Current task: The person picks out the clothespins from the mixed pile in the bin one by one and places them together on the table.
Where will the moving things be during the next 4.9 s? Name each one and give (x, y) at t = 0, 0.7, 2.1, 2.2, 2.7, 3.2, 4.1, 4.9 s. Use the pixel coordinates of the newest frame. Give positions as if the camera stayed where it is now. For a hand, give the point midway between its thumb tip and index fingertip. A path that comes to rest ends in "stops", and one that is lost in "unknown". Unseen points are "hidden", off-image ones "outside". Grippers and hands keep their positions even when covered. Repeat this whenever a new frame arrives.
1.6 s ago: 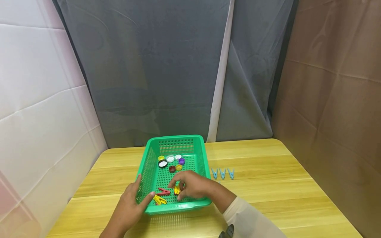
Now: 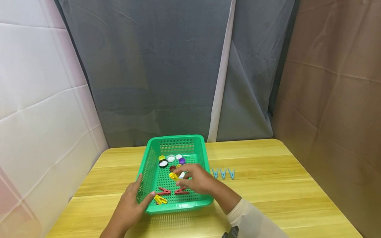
yellow clothespin: (174, 177) (178, 176) (198, 172) (201, 170) (214, 167) (219, 165) (228, 171) (227, 181)
right hand: (167, 179) (171, 176) (191, 176) (191, 174) (197, 168) (209, 168) (221, 165) (219, 174)

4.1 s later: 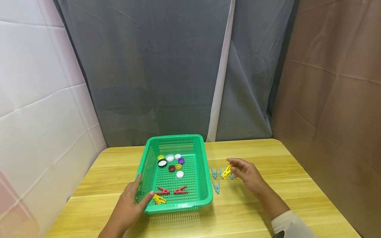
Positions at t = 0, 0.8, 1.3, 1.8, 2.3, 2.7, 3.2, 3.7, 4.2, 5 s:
yellow clothespin: (227, 171) (226, 181) (227, 184) (226, 186) stops
right hand: (220, 164) (218, 174) (218, 176) (216, 177) (217, 178) (218, 183) (218, 185) (217, 185) (217, 185) (217, 181)

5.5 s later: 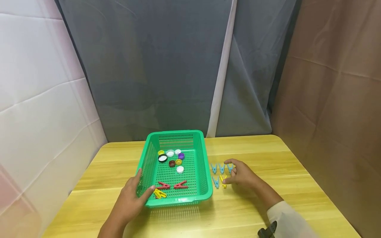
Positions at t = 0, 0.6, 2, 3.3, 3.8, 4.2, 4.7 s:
yellow clothespin: (160, 194) (160, 194) (160, 194) (159, 193) (158, 194) (158, 189) (163, 181)
right hand: (215, 171) (201, 155) (155, 182) (152, 188) (153, 184) (154, 178) (163, 172)

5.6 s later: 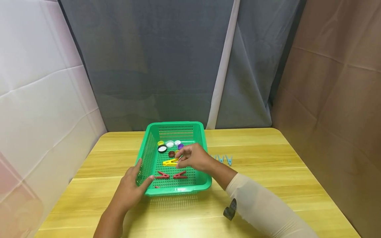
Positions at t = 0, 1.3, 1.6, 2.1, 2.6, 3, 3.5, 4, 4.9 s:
yellow clothespin: (170, 163) (188, 162) (193, 163) (200, 161) (210, 162) (220, 163) (228, 167) (231, 171) (231, 173)
right hand: (168, 163) (178, 164) (180, 166) (187, 161) (198, 160) (208, 160) (216, 166) (219, 169) (220, 171)

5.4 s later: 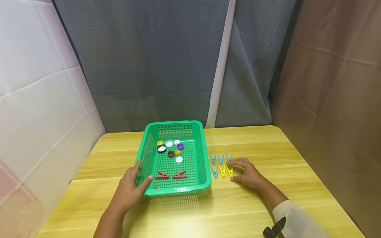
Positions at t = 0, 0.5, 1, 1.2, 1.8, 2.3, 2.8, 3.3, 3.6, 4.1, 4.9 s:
right hand: (220, 170) (220, 170) (221, 171) (221, 171) (222, 164) (213, 156) (195, 147) (174, 155) (168, 161) (169, 169) (168, 175)

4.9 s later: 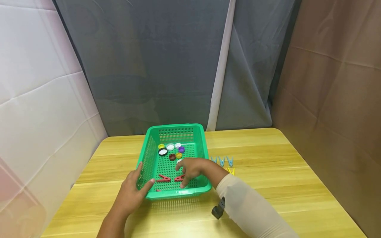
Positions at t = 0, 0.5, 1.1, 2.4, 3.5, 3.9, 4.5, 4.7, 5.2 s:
red clothespin: (179, 178) (179, 178) (178, 176) (178, 167) (181, 167) (184, 166) (190, 166) (193, 166) (206, 166)
right hand: (170, 178) (171, 179) (169, 176) (168, 168) (171, 169) (173, 168) (179, 167) (182, 166) (195, 167)

